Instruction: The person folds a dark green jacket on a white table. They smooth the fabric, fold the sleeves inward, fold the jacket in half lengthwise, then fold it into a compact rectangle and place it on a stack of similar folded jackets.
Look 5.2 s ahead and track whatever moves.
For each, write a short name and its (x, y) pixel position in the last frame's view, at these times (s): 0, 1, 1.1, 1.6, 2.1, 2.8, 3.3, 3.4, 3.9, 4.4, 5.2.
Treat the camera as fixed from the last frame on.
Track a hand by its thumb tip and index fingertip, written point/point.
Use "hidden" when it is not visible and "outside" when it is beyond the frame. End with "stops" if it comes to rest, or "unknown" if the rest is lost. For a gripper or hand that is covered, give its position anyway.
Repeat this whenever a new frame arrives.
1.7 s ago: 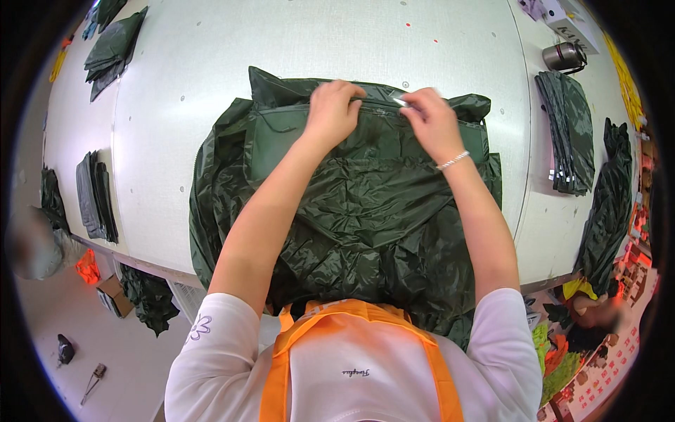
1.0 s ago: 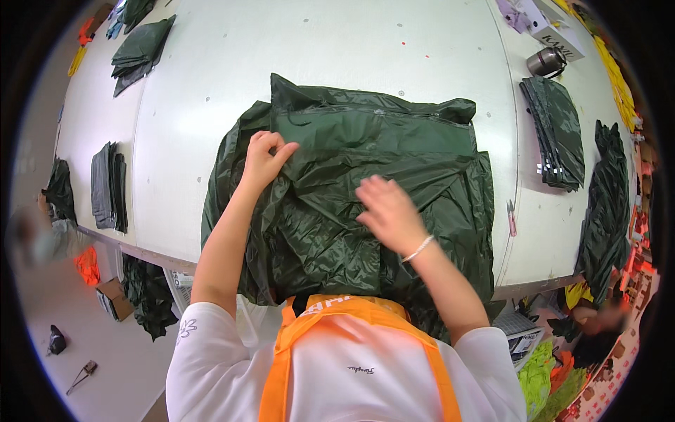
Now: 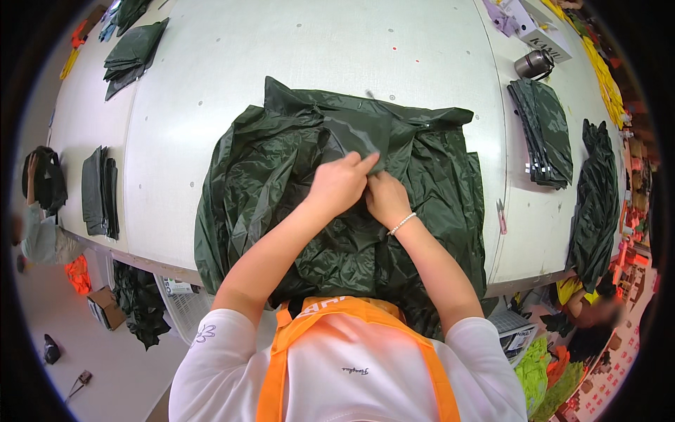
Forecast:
dark green jacket: (346, 200) (347, 202) (344, 202) (342, 204) (346, 204) (347, 203) (346, 199) (346, 198) (348, 197) (344, 189) (359, 192)
left hand: (360, 175)/(375, 156) (356, 218)/(363, 198) (356, 216)/(362, 197) (358, 186)/(359, 179) (350, 187)/(356, 175) (352, 151)/(353, 139) (344, 112)/(342, 102) (339, 111)/(340, 103) (335, 106)/(336, 103) (313, 90)/(319, 86) (418, 140)/(410, 121)
right hand: (371, 192)/(368, 180) (394, 112)/(403, 105) (382, 102)/(390, 91) (366, 197)/(369, 188) (366, 184)/(371, 176) (366, 152)/(367, 143) (367, 144)/(369, 128) (368, 144)/(369, 127) (366, 141)/(367, 128) (371, 98)/(383, 101) (430, 111)/(431, 94)

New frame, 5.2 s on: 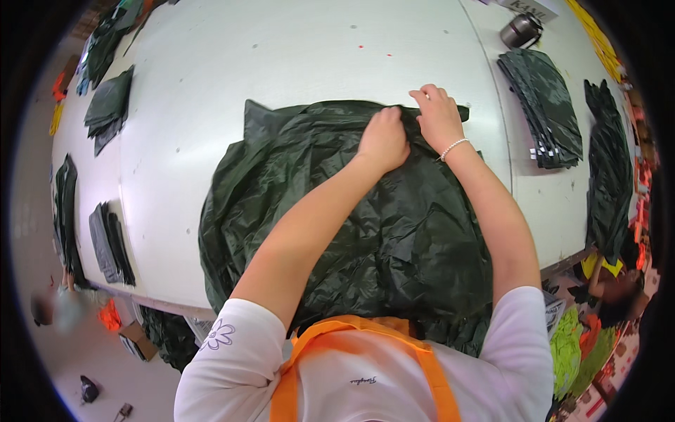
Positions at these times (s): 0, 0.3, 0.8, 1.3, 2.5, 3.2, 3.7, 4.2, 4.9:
dark green jacket: (353, 213) (360, 213) (365, 207) (359, 215) (341, 215) (323, 219) (313, 249) (318, 281) (317, 310)
pink thread snips: (511, 212) (511, 212) (511, 212) (511, 212) hidden (310, 102) (281, 154) (273, 195) (277, 251)
left hand: (409, 146)/(397, 125) (406, 148)/(403, 120) (405, 114)/(398, 114) (305, 111)/(300, 109) (304, 110)/(304, 109) (264, 143)/(254, 156) (263, 171)/(253, 175) (286, 195)/(279, 181) (290, 208)/(280, 205)
right hand: (417, 111)/(414, 91) (420, 129)/(422, 121) (419, 123)/(426, 120) (442, 126)/(448, 124) (329, 115)/(336, 112) (315, 104)/(325, 107) (284, 153)/(274, 141) (282, 182)/(285, 173) (307, 212)/(323, 194)

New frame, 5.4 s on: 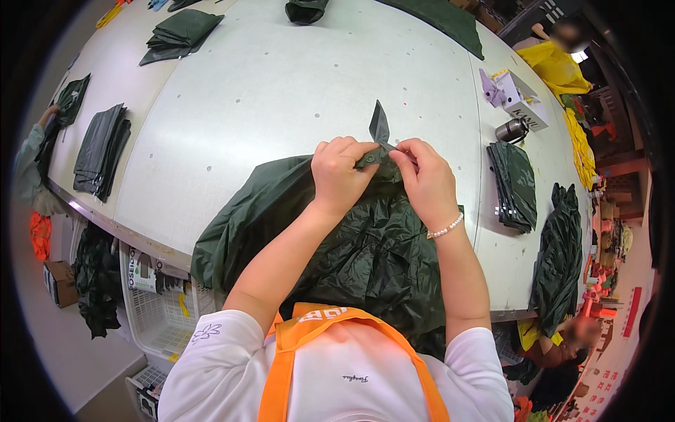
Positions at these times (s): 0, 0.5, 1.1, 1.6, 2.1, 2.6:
pink thread snips: (399, 151) (393, 147) (383, 136) (412, 152) (415, 138) (393, 149)
left hand: (373, 158)/(375, 149) (371, 144)/(372, 143) (367, 136)/(366, 137) (374, 152)/(373, 143) (377, 159)/(376, 149) (374, 143)/(373, 144)
right hand: (394, 153)/(402, 154) (390, 152)/(402, 143) (379, 142)/(390, 132) (393, 155)/(399, 140) (398, 142)/(395, 146) (388, 154)/(398, 143)

